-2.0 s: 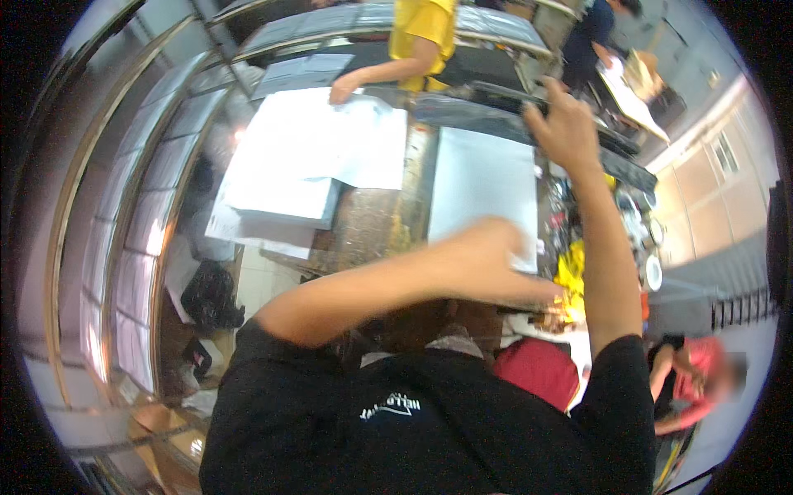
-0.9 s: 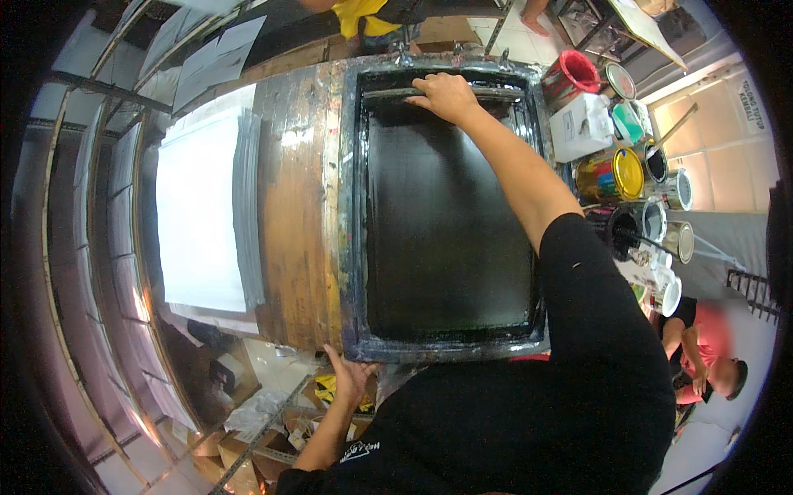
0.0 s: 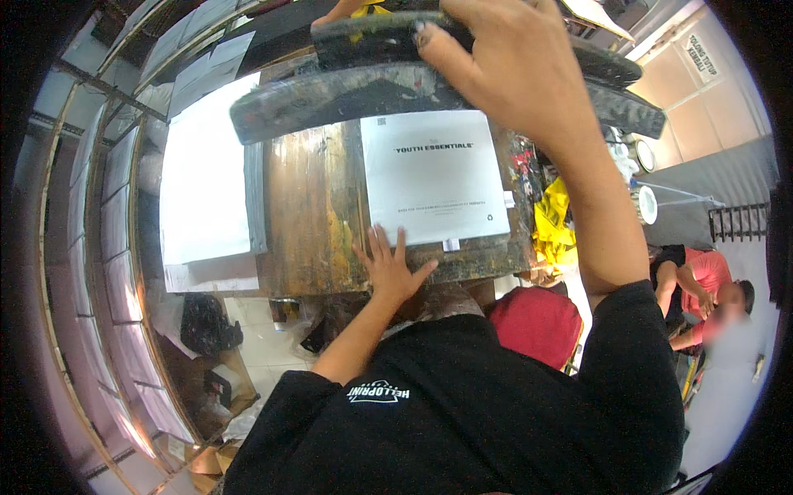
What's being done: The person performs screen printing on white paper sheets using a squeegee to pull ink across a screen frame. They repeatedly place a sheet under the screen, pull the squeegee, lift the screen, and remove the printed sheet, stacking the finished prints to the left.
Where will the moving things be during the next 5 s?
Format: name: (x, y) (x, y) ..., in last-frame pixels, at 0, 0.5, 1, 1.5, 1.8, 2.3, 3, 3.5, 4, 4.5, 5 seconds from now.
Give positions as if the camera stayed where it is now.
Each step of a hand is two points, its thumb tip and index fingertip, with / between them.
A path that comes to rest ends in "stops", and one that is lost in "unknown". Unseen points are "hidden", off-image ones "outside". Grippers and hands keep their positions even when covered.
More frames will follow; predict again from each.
long dark squeegee: (477, 43) outside outside (446, 251) (436, 166) (417, 87) (474, 58) outside outside (460, 237) (424, 116)
ink-stained screen printing frame: (440, 89) outside (413, 30) (435, 154) (427, 161) (428, 168) (442, 99) outside outside (431, 152) (429, 162)
white sheet: (434, 176) (427, 142) (230, 183) (240, 184) (240, 184) (240, 184) hidden hidden hidden hidden hidden
white sheet: hidden (428, 170) (428, 170) (428, 170) (428, 170) (428, 170) (428, 170) (432, 137) (267, 194) (234, 153) (234, 153)
left hand: (437, 268)/(398, 228) (359, 202)/(355, 174) (160, 195)/(144, 179) (334, 262)/(370, 267) (337, 271)/(359, 287) (331, 290)/(358, 293) (425, 238)/(385, 199) (434, 222)/(410, 193) (169, 223)/(162, 198) (316, 272)/(368, 267) (335, 274)/(367, 284)
right hand: (426, 41)/(452, 22) outside outside (424, 267)/(429, 249) (412, 182)/(410, 160) (388, 94)/(398, 84) (422, 66)/(450, 44) outside outside (436, 248)/(442, 233) (399, 128)/(404, 113)

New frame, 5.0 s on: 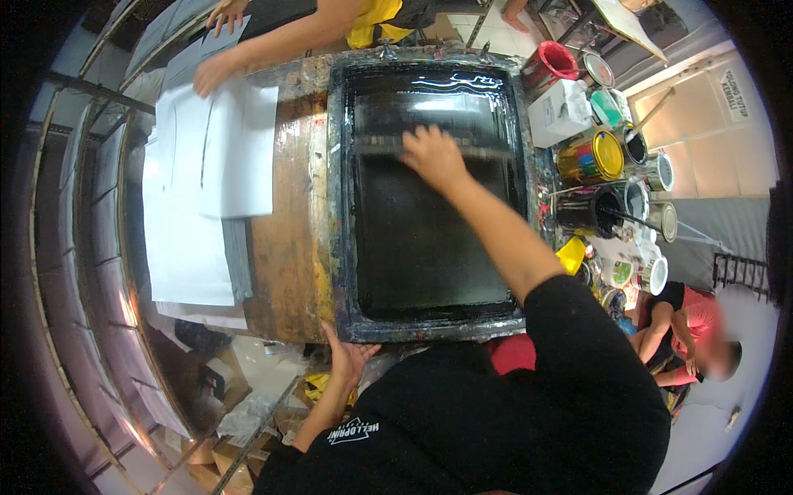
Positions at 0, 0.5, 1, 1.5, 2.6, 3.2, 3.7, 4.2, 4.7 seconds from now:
long dark squeegee: (434, 147) (431, 158) (533, 270) outside (507, 264) (442, 213) (435, 98) (462, 329) (566, 143)
ink-stained screen printing frame: (434, 196) (434, 205) (471, 283) (436, 63) (455, 281) (436, 200) (434, 198) (440, 254) (430, 223)
white sheet: (435, 217) (435, 217) (435, 217) (434, 198) (218, 184) (218, 184) (218, 184) (218, 184) hidden
white sheet: hidden hidden hidden hidden (426, 356) hidden hidden hidden (437, 209)
left hand: (323, 322)/(357, 321) (314, 344)/(352, 329) (227, 373)/(303, 311) (420, 314)/(389, 280) (234, 424)/(299, 327) (327, 317)/(360, 315) (321, 334)/(353, 327) (262, 368)/(344, 336) (428, 324)/(393, 282)
right hand: (403, 159)/(410, 141) (400, 161)/(411, 145) (453, 286)/(493, 253) outside (432, 282)/(453, 215) (417, 231)/(417, 204) (403, 103)/(413, 89) (431, 335)/(454, 313) (489, 156)/(552, 77)

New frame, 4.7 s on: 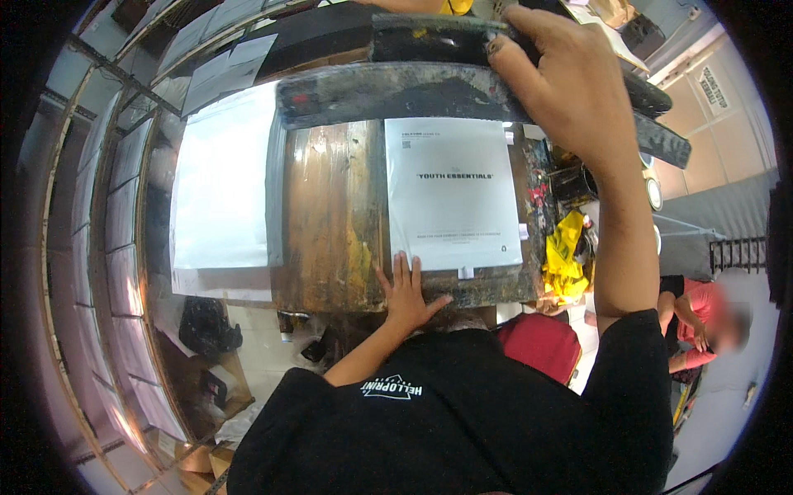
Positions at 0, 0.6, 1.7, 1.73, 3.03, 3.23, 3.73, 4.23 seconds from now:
long dark squeegee: (527, 49) outside (462, 242) (459, 224) (521, 136) (531, 67) outside (536, 38)
ink-stained screen printing frame: (477, 93) outside (449, 183) (449, 180) (480, 155) (481, 106) outside (482, 68)
white sheet: (452, 193) (364, 190) (245, 198) (245, 198) hidden hidden hidden hidden
white sheet: hidden (461, 203) (461, 203) (461, 203) (461, 203) (451, 189) (425, 174) (257, 173)
left hand: (448, 294)/(415, 256) (268, 244)/(251, 208) (352, 283)/(381, 293) (352, 284)/(379, 294) (423, 273)/(409, 220) (443, 292)/(411, 251) (349, 231)/(334, 203) (234, 174)/(215, 155)
right hand: (500, 48)/(519, 33) outside (441, 260)/(438, 234) (439, 242)/(436, 217) (481, 135)/(504, 116) (492, 64)/(507, 44) outside (503, 32)/outside

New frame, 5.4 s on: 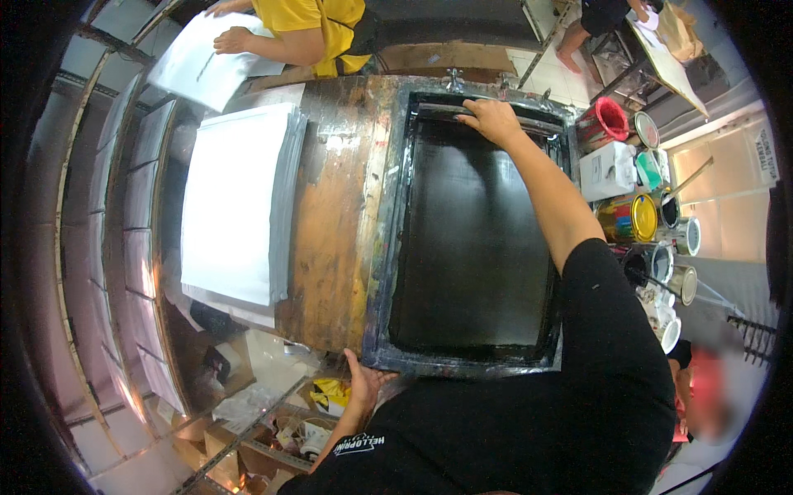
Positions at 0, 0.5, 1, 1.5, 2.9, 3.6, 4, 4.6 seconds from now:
long dark squeegee: (487, 121) (487, 343) (578, 320) hidden (609, 287) (477, 290) (486, 123) (486, 344)
ink-stained screen printing frame: (477, 229) (483, 263) (502, 329) (554, 172) (530, 285) (476, 231) (476, 228) (479, 262)
white sheet: hidden hidden (467, 292) (478, 249) (230, 283) (230, 283) (230, 283) hidden
left hand: (345, 347)/(380, 344) (333, 357)/(381, 341) (447, 351)/(424, 306) (449, 318)/(442, 293) (260, 273)/(250, 224) (356, 328)/(380, 334) (351, 341)/(381, 342) (330, 354)/(382, 337)
right hand: (456, 118)/(468, 108) (453, 335)/(473, 318) (521, 317)/(566, 265) (645, 50)/(705, 121) (538, 280)/(592, 207) (453, 301)/(455, 278) (456, 125)/(467, 115) (457, 339)/(474, 320)

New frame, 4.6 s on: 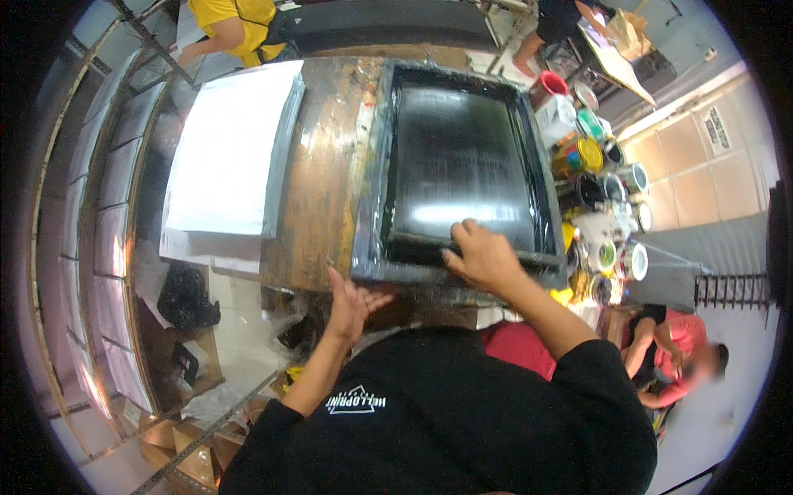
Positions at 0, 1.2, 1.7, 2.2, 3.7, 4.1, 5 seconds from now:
long dark squeegee: (473, 250) (644, 29) (535, 28) (468, 261) (528, 152) (541, 27) (533, 18)
ink-stained screen printing frame: (458, 171) (503, 6) (480, 51) (454, 174) (492, 157) (494, 53) (483, 45)
white sheet: hidden (471, 164) (241, 169) (242, 133) stops
white sheet: hidden (421, 180) (421, 180) (421, 180) (421, 180) (449, 186) (240, 158)
left hand: (324, 268)/(371, 264) (438, 233)/(429, 200) (194, 174)/(184, 152) (335, 264)/(379, 269) (357, 249)/(392, 200) (442, 283)/(408, 242) (216, 161)/(203, 150)
right hand: (446, 247)/(459, 229) outside (519, 21)/(531, 10) (442, 269)/(449, 252) (484, 164)/(506, 145) (519, 13)/(546, 36) (523, 18)/outside

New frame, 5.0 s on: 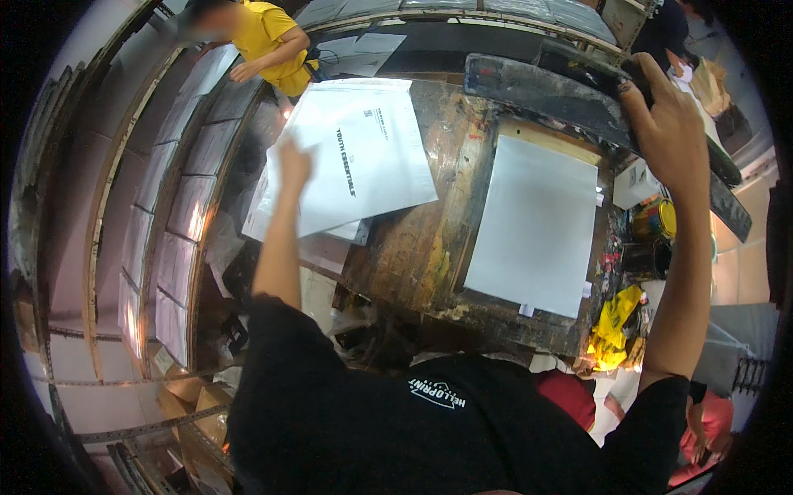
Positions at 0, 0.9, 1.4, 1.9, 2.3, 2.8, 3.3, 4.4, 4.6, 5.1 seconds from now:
long dark squeegee: (638, 89) (547, 197) (550, 179) (621, 214) (642, 113) (730, 117) (616, 190) (553, 153) (550, 236) (621, 192)
ink-stained screen printing frame: (595, 109) (539, 223) (539, 224) (592, 218) (607, 137) (588, 66) (574, 175) (535, 227) (545, 221) (592, 202)
white sheet: (535, 223) (535, 223) (535, 223) (535, 223) (541, 233) (502, 207) (339, 178) stops
left hand: (326, 159)/(314, 145) (426, 291)/(444, 310) (421, 299)/(446, 310) (446, 266)/(503, 236) (509, 323)/(490, 278) (413, 230)/(408, 196) (426, 220)/(433, 186) (417, 298)/(440, 311) (422, 293)/(445, 300) (504, 298)/(502, 247)
right hand: (630, 90)/(641, 66) (527, 201)/(533, 184) (530, 176)/(541, 170) (583, 219)/(604, 201) (625, 107)/(644, 118) (633, 68)/(643, 53) (601, 191)/(623, 141) (535, 154)/(544, 146) (526, 232)/(540, 221) (593, 181)/(611, 167)

